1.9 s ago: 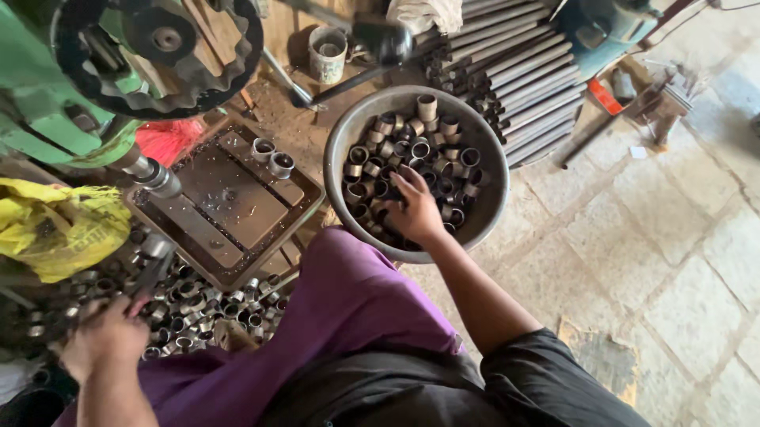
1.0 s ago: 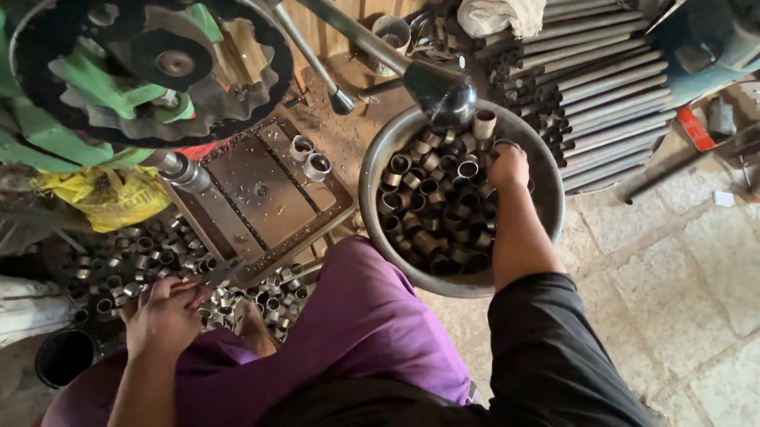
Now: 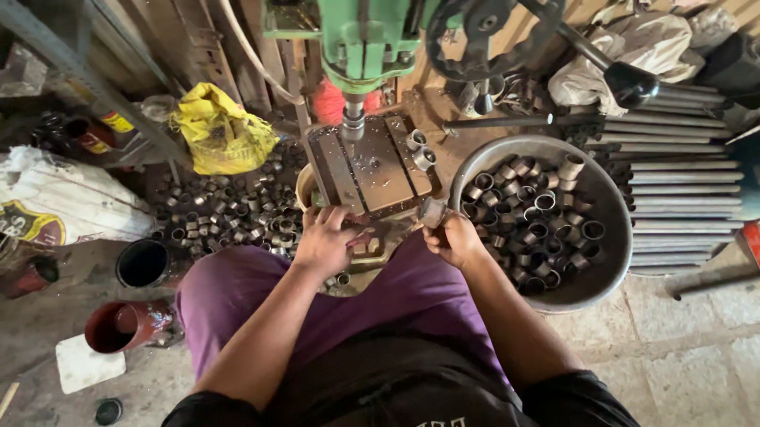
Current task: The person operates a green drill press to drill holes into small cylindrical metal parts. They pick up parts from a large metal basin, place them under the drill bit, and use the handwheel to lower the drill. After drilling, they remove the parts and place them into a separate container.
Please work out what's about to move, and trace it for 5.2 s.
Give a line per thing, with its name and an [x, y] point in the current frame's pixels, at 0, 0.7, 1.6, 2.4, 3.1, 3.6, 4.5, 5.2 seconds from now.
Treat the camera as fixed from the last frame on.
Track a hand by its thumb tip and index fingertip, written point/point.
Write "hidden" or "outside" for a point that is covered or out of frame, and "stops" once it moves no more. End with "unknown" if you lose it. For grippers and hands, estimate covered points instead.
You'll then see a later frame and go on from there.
red-handled pliers: [370, 222] [372, 223] [322, 178] stops
drill press feed wheel with lever handles: [579, 45] [579, 45] [579, 45] [559, 85] [543, 97] [533, 97] [524, 97] [525, 96]
short metal sleeve: [431, 212] [406, 215] [345, 160] stops
left hand: [355, 241]/[361, 235] [343, 244]/[359, 240] [316, 187]/[301, 180] stops
right hand: [433, 216]/[429, 218] [420, 216]/[403, 206] [654, 92]/[650, 85] [542, 104]/[536, 86] [524, 109]/[523, 99] [516, 104]/[519, 98] [510, 100]/[513, 92] [509, 97]/[507, 112]

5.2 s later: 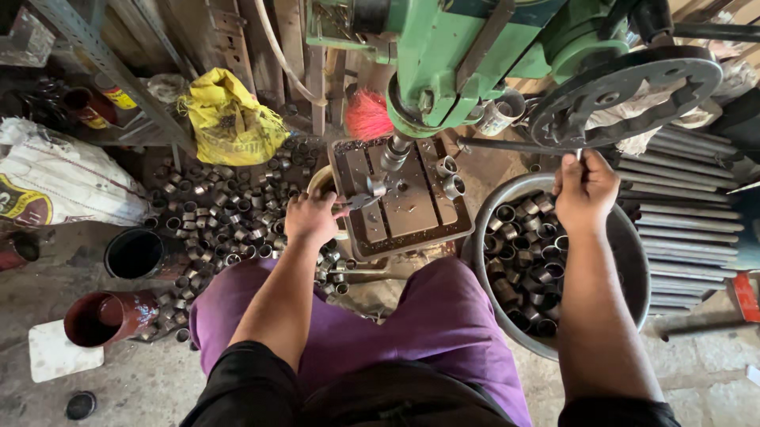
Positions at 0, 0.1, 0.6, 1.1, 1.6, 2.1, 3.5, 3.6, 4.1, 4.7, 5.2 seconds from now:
red-handled pliers: [354, 203] [354, 202] [354, 202] [356, 205] [356, 203] [355, 204] [347, 209] [335, 216] [309, 230] [404, 256] [403, 248]
drill press feed wheel with lever handles: [578, 152] [577, 151] [575, 152] [590, 138] [598, 126] [601, 123] [634, 149] stops
short metal sleeve: [376, 186] [377, 186] [377, 186] [379, 190] [378, 188] [378, 188] [371, 197] [356, 199] hidden hidden hidden
short metal sleeve: hidden hidden hidden hidden hidden hidden hidden hidden hidden [509, 248] [435, 235]
left hand: [347, 210]/[331, 200] [347, 210]/[331, 199] [345, 210]/[329, 205] [348, 214]/[334, 207] [346, 213]/[330, 203] [345, 211]/[332, 201] [322, 233]/[322, 212] [311, 232]/[312, 220] [296, 255]/[290, 241] [382, 269]/[387, 264] [371, 264]/[386, 259]
right hand: [568, 154]/[561, 167] [576, 153]/[560, 167] [574, 140]/[543, 167] [669, 43]/[653, 34] [586, 149]/[593, 103] [589, 125]/[594, 107] [699, 248]/[751, 230] [660, 260]/[669, 250] [597, 271]/[594, 267] [511, 260]/[518, 250] [438, 245]/[444, 228]

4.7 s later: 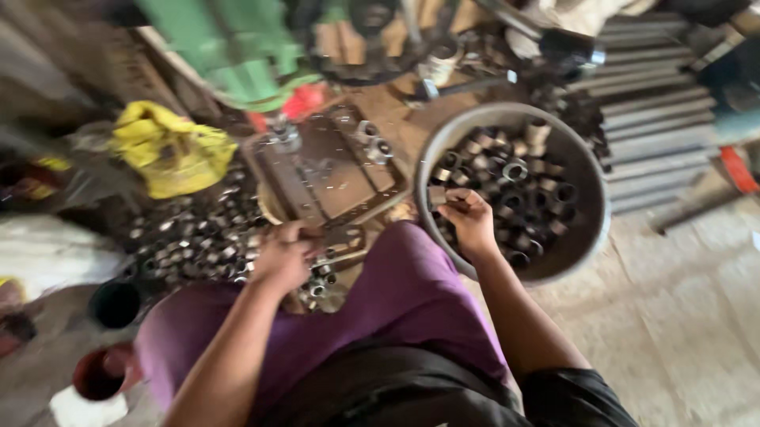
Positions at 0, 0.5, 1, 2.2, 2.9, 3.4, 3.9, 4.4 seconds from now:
red-handled pliers: [332, 232] [320, 225] [316, 224] [281, 196] stops
drill press feed wheel with lever handles: [513, 18] [513, 18] [513, 18] [466, 81] stops
short metal sleeve: [437, 196] [353, 204] [342, 203] [296, 174] stops
left hand: [313, 252]/[317, 245] [293, 250]/[307, 241] [299, 240]/[304, 228] [276, 207]/[265, 194] [275, 207]/[264, 191] [276, 206]/[266, 198] stops
right hand: [442, 207]/[446, 195] [358, 213]/[361, 194] [351, 207]/[357, 189] [444, 93]/[443, 69] [442, 98]/[444, 107] [442, 92]/[447, 112] [438, 92]/[441, 107] [437, 90]/[441, 104]

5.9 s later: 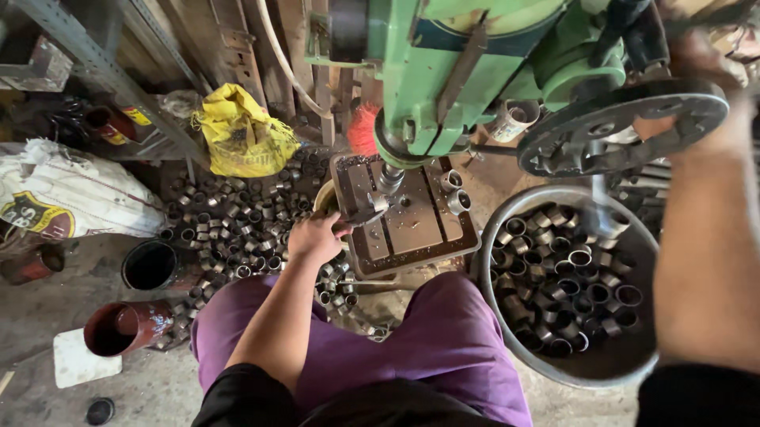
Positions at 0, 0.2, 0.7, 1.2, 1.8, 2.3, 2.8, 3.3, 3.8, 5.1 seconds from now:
red-handled pliers: [359, 218] [357, 217] [357, 220] [357, 221] [356, 216] [359, 211] [352, 231] [253, 239] [339, 238] [357, 221]
drill press feed wheel with lever handles: [600, 154] [651, 173] [602, 166] [591, 162] [623, 179] [676, 156] stops
short metal sleeve: hidden hidden hidden hidden hidden hidden hidden hidden [569, 299] [375, 204]
left hand: [346, 230]/[340, 219] [345, 229]/[339, 214] [349, 230]/[336, 221] [347, 234]/[340, 218] [339, 234]/[337, 222] [343, 233]/[339, 219] [341, 248]/[334, 235] [284, 250]/[269, 235] [320, 257]/[321, 248] [346, 230]/[338, 220]
right hand: [648, 40]/[636, 27] [628, 148]/[614, 122] [592, 177]/[594, 157] [578, 171]/[582, 168] [622, 252]/[754, 269] [692, 311]/[699, 304] [601, 315]/[606, 312] [590, 303]/[606, 309] [573, 299]/[570, 297] [622, 254]/[628, 241]

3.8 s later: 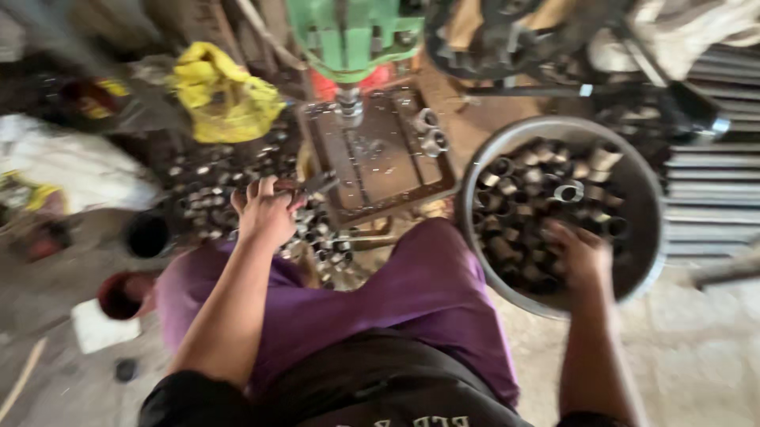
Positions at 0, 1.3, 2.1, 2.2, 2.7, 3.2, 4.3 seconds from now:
red-handled pliers: [309, 190] [325, 170] stops
drill press feed wheel with lever handles: [641, 59] [641, 59] [574, 82] [583, 79] [559, 86] [531, 85] [534, 88]
short metal sleeve: [553, 231] [341, 151] stops
left hand: [291, 210]/[292, 201] [315, 181]/[307, 172] [321, 181]/[310, 164] [321, 180]/[310, 164] [319, 178]/[308, 161] [317, 176]/[309, 163] [318, 176]/[303, 171]
right hand: [557, 230]/[555, 229] [550, 151]/[556, 136] [554, 101]/[555, 87] [558, 101]/[556, 80] [535, 104]/[539, 99] [515, 94]/[517, 90] [514, 91]/[518, 88]

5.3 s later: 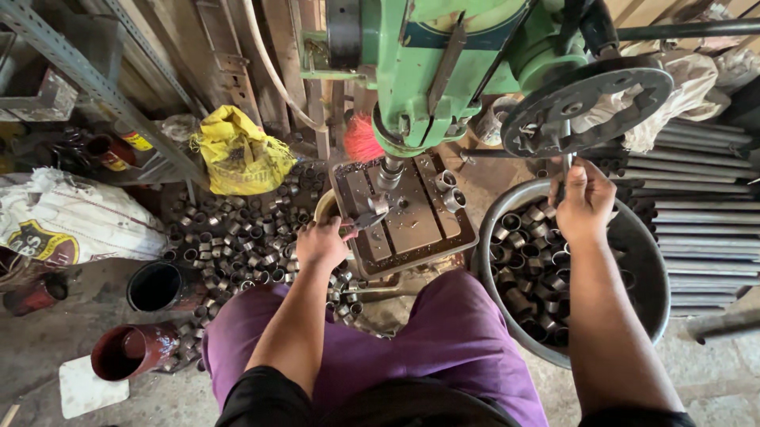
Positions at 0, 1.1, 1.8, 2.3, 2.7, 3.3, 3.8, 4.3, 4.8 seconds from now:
red-handled pliers: [363, 222] [364, 222] [363, 225] [362, 222] [365, 223] [356, 221] [330, 236] [297, 247] [343, 252]
drill press feed wheel with lever handles: [568, 160] [555, 143] [610, 146] [588, 145] [559, 163] [611, 121] stops
short metal sleeve: [379, 204] [380, 206] [381, 208] [379, 206] [380, 208] [373, 203] [347, 216] hidden hidden
left hand: [355, 233]/[337, 227] [357, 232]/[344, 226] [355, 234]/[340, 229] [354, 234]/[339, 228] [357, 236]/[338, 226] [342, 236]/[333, 226] [317, 253]/[312, 244] [296, 262]/[264, 245] [329, 268]/[327, 259]
right hand: [575, 167]/[555, 161] [637, 2]/[596, 11] [597, 163]/[602, 171] [572, 161]/[572, 151] [539, 165]/[541, 163] [616, 198]/[750, 195] [571, 286]/[578, 277] [612, 289]/[621, 270] [629, 268]/[654, 265]

